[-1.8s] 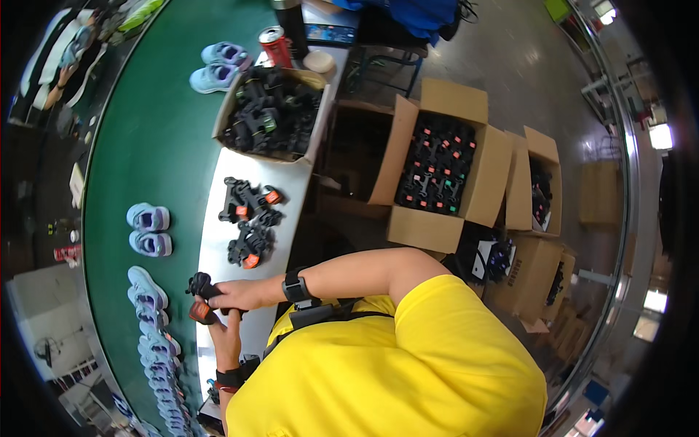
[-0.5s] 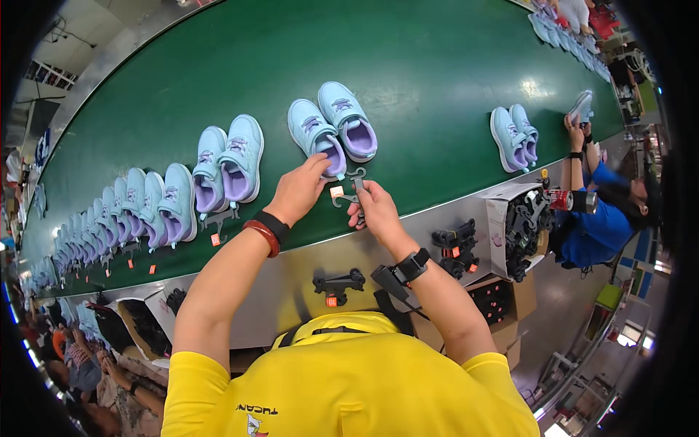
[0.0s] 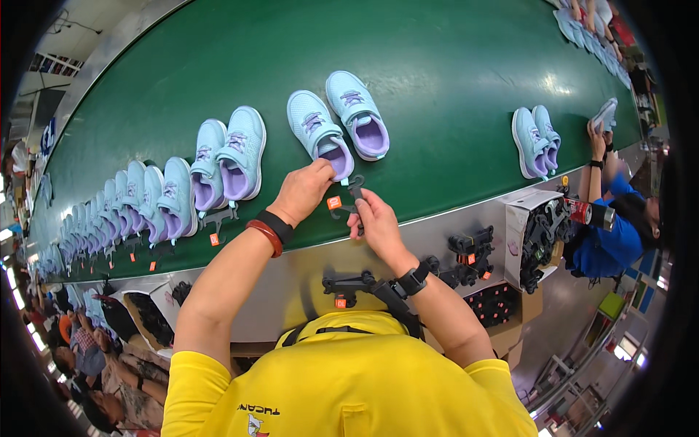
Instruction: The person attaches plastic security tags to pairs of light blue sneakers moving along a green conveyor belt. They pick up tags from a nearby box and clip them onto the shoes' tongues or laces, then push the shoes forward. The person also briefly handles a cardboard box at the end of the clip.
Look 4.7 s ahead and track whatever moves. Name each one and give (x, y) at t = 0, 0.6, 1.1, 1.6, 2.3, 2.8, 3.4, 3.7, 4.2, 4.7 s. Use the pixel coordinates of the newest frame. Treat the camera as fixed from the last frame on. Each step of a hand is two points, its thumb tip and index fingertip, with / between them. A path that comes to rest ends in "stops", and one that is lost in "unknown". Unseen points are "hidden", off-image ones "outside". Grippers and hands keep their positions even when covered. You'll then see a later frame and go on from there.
light blue sneaker: (319, 133) (304, 144) (305, 147) (304, 149) (290, 143) (290, 142) (284, 152) (271, 154) stops
light blue sneaker: (357, 115) (357, 115) (358, 131) (358, 129) (327, 141) (332, 139) (329, 144) (312, 148) stops
light blue sneaker: hidden (465, 112) (465, 112) (465, 112) (459, 113) (457, 115) (401, 124) (393, 134) (393, 134) (389, 125)
light blue sneaker: hidden (489, 91) (489, 91) (489, 91) (487, 91) (483, 108) (436, 120) (427, 131) stops
black hanger tag with orange label: (352, 203) (333, 205) (341, 190) (338, 195) (312, 204) (320, 199) (322, 200) (312, 203) (293, 209) (293, 209)
left hand: (331, 182)/(331, 176) (310, 205)/(326, 190) (314, 197)/(324, 189) (311, 197)/(322, 187) (291, 204)/(303, 196) (314, 212)/(316, 195) (307, 200)/(316, 174) (334, 215)/(339, 210) (369, 186)/(387, 161) (382, 168)/(383, 165)
right hand: (358, 202)/(351, 192) (369, 164)/(367, 155) (369, 183)/(372, 176) (363, 174)/(359, 170) (472, 136)/(486, 119) (474, 139)/(485, 136) (427, 134)/(436, 127) (415, 200)/(417, 193) (398, 283)/(393, 267) (413, 214)/(409, 208)

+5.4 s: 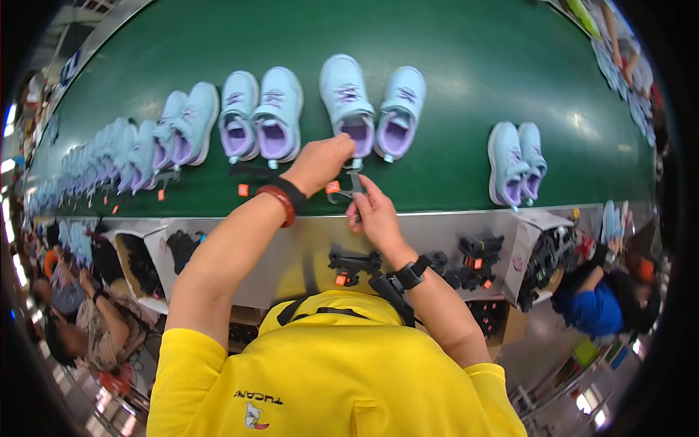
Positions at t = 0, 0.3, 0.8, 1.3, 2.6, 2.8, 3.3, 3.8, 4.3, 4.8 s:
light blue sneaker: (347, 106) (344, 107) (333, 116) (333, 118) (319, 113) stops
light blue sneaker: (400, 113) (400, 113) (379, 115) (377, 113) (357, 112) stops
light blue sneaker: hidden hidden (426, 99) (426, 99) (426, 99) (426, 99) (418, 112) (402, 133) (409, 128) (405, 128)
light blue sneaker: hidden hidden (474, 108) (474, 108) (474, 108) (474, 108) (474, 108) (474, 108) (474, 108) (464, 124)
black hanger tag with orange label: (351, 193) (362, 187) (351, 164) (350, 165) (329, 179) stops
black hanger tag with orange label: hidden hidden hidden hidden hidden hidden (406, 226) (416, 210) (419, 195) (433, 174)
left hand: (349, 156)/(350, 151) (351, 174)/(369, 162) (324, 169)/(340, 159) (327, 167)/(336, 161) (300, 162)/(326, 146) (406, 153)/(429, 143) (409, 156)/(412, 152) (397, 179)/(401, 175) (399, 187)/(420, 174) (404, 178)/(412, 174)
right hand: (355, 196)/(353, 179) (368, 182)/(362, 175) (381, 169)/(382, 155) (373, 166)/(381, 160) (383, 216)/(382, 207) (383, 268)/(386, 253) (406, 234)/(406, 226) (414, 217)/(413, 200) (446, 170)/(449, 156) (457, 172)/(465, 165)

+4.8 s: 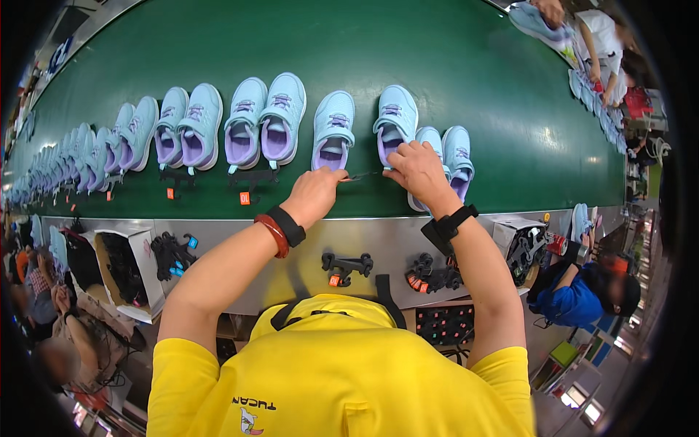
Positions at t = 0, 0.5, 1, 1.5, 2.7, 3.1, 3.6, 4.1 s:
light blue sneaker: (395, 123) (388, 125) (364, 125) stops
light blue sneaker: (427, 158) (427, 158) (427, 158) (420, 166) (413, 145) (401, 147) (399, 148) (399, 127)
light blue sneaker: (458, 161) (458, 161) (458, 161) (458, 161) (458, 161) (451, 165) (447, 158) (438, 136)
black hanger tag with orange label: (359, 176) (357, 179) (344, 182) stops
black hanger tag with orange label: hidden hidden hidden hidden (432, 217) (428, 202) (431, 200) (429, 187)
left hand: (333, 182)/(342, 177) (333, 185)/(343, 178) (300, 172)/(328, 155) (410, 208)/(415, 202) (405, 189)/(416, 182) (390, 199)/(406, 190) (395, 196)/(403, 191) (388, 182)/(413, 173)
right hand: (389, 174)/(397, 166) (382, 177)/(381, 173) (375, 230)/(369, 219) (368, 269)/(369, 261) (421, 217)/(412, 213) (455, 209)/(451, 196) (440, 201)/(445, 196) (442, 177)/(439, 163)

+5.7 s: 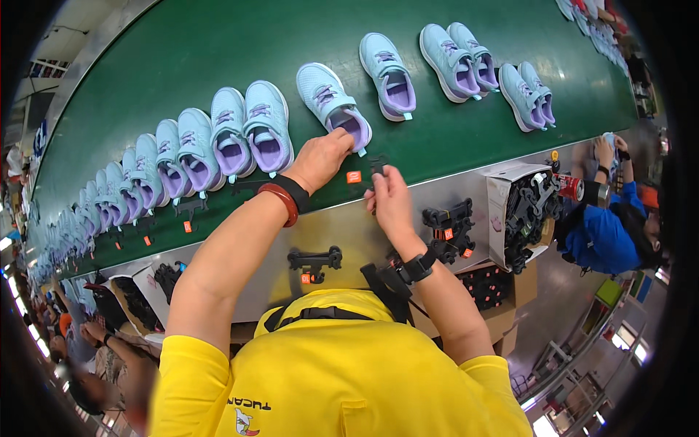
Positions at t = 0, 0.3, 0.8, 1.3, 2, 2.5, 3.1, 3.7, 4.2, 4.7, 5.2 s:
light blue sneaker: (333, 106) (331, 106) (320, 108) (318, 109) (317, 109) (317, 109) (301, 109) (303, 107) (300, 112) stops
light blue sneaker: (388, 75) (388, 75) (388, 75) (389, 84) (387, 92) (393, 92) (344, 98) stops
light blue sneaker: (448, 63) (448, 63) (448, 63) (448, 63) (448, 63) (448, 63) (448, 63) (410, 101) (417, 98) (408, 99) (394, 102)
light blue sneaker: (474, 56) (474, 56) (474, 56) (474, 56) (474, 56) (474, 56) (474, 56) (444, 102) stops
black hanger tag with orange label: (371, 177) (366, 173) (343, 185) (357, 155) (359, 154) (358, 152) (335, 168) (339, 164) (328, 165) stops
black hanger tag with orange label: hidden hidden hidden hidden hidden hidden hidden hidden hidden (417, 170) (365, 205)
left hand: (346, 152)/(347, 148) (345, 154)/(345, 149) (327, 166)/(342, 150) (332, 162)/(345, 151) (335, 160)/(343, 152) (334, 161)/(345, 151) (316, 171)/(325, 159) (301, 173)/(325, 145) (395, 144)/(406, 130) (389, 148)/(393, 142) (375, 143)/(380, 137)
right hand: (368, 177)/(367, 171) (368, 172)/(367, 168) (347, 171)/(344, 168) (405, 130)/(400, 119) (385, 149)/(387, 139) (384, 143)/(386, 135) (429, 94)/(442, 70) (410, 148)/(417, 126) (384, 247)/(384, 239) (426, 184)/(422, 164) (383, 203)/(377, 197)

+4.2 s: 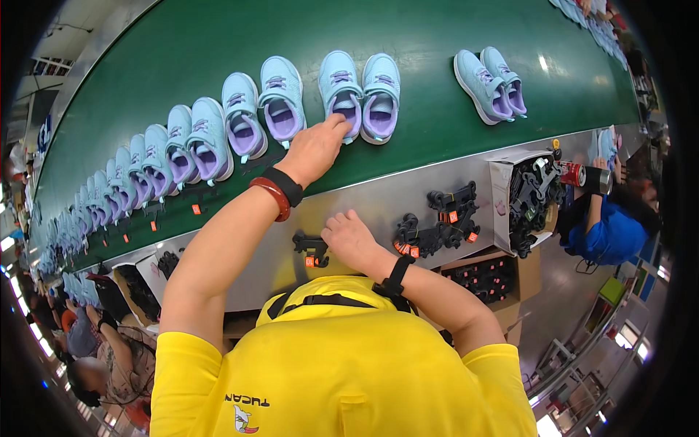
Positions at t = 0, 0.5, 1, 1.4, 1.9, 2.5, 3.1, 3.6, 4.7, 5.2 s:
light blue sneaker: (341, 94) (338, 95) (320, 100) (317, 100) (313, 103) (310, 104) (303, 110) (298, 108) (289, 104) (289, 104)
light blue sneaker: (380, 97) (380, 97) (380, 97) (380, 97) (380, 97) (380, 97) (355, 103) (347, 91) (324, 99) (324, 99)
light blue sneaker: (481, 86) (481, 86) (481, 86) (481, 86) (481, 86) (481, 86) (481, 86) (481, 86) (481, 86) (465, 93)
black hanger tag with orange label: hidden (360, 168) (297, 206) (340, 166) (338, 165) (325, 172) (332, 160) (321, 155) (302, 158) (302, 158)
left hand: (333, 142)/(344, 127) (332, 146)/(336, 139) (318, 142)/(321, 135) (318, 145)/(320, 138) (313, 148)/(315, 141) (317, 162)/(331, 144) (302, 166)/(316, 155) (299, 162)/(311, 150) (429, 131)/(444, 122) (453, 134)/(454, 126)
right hand: (332, 246)/(332, 238) (367, 183)/(367, 161) (317, 203)/(314, 197) (349, 172)/(352, 159) (343, 172)/(347, 158) (346, 164)/(342, 153) (360, 155)/(364, 146) (349, 137)/(348, 136) (363, 226)/(366, 217) (481, 150)/(476, 146)

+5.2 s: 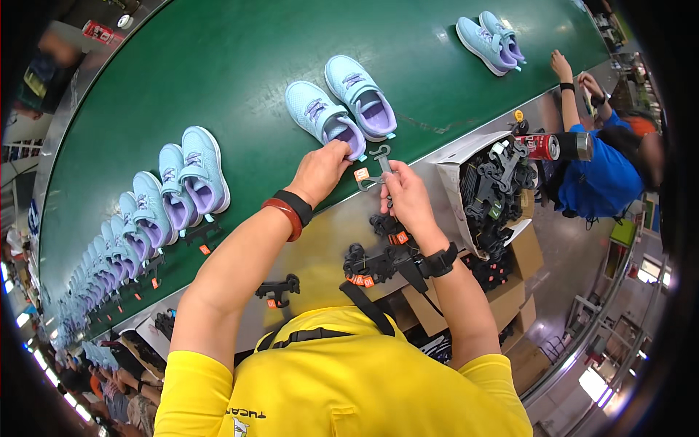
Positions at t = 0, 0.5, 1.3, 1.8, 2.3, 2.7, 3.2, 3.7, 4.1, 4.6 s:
light blue sneaker: (323, 120) (318, 124) (291, 137) (265, 140) (260, 143) (260, 143) (245, 135) (248, 140) (242, 141) (238, 142)
light blue sneaker: (359, 96) (359, 96) (359, 96) (359, 96) (326, 121) (319, 122) (274, 127) (289, 129) (282, 132) (275, 134)
light blue sneaker: (483, 47) (483, 47) (483, 47) (483, 47) (483, 47) (483, 47) (483, 47) (483, 47) (463, 55) (414, 58)
light blue sneaker: (501, 37) (501, 37) (501, 37) (501, 37) (501, 37) (501, 37) (501, 37) (501, 37) (488, 42) (445, 52)
black hanger tag with orange label: (378, 175) (365, 177) (327, 206) (302, 192) (311, 178) (310, 177) (292, 176) (278, 199) (269, 208) (268, 206)
left hand: (348, 163)/(347, 154) (343, 167)/(342, 159) (310, 182)/(310, 175) (287, 197)/(293, 184) (291, 188)/(294, 182) (288, 187)/(294, 181) (275, 187)/(280, 172) (258, 201)/(267, 189) (251, 209)/(260, 195) (258, 211)/(261, 193)
right hand: (385, 175)/(381, 169) (372, 180)/(365, 176) (335, 205)/(333, 203) (346, 148)/(338, 134) (340, 169)/(344, 157) (335, 172)/(339, 161) (315, 160)/(302, 146) (434, 57)/(448, 48) (482, 68)/(490, 49) (429, 73)/(430, 51)

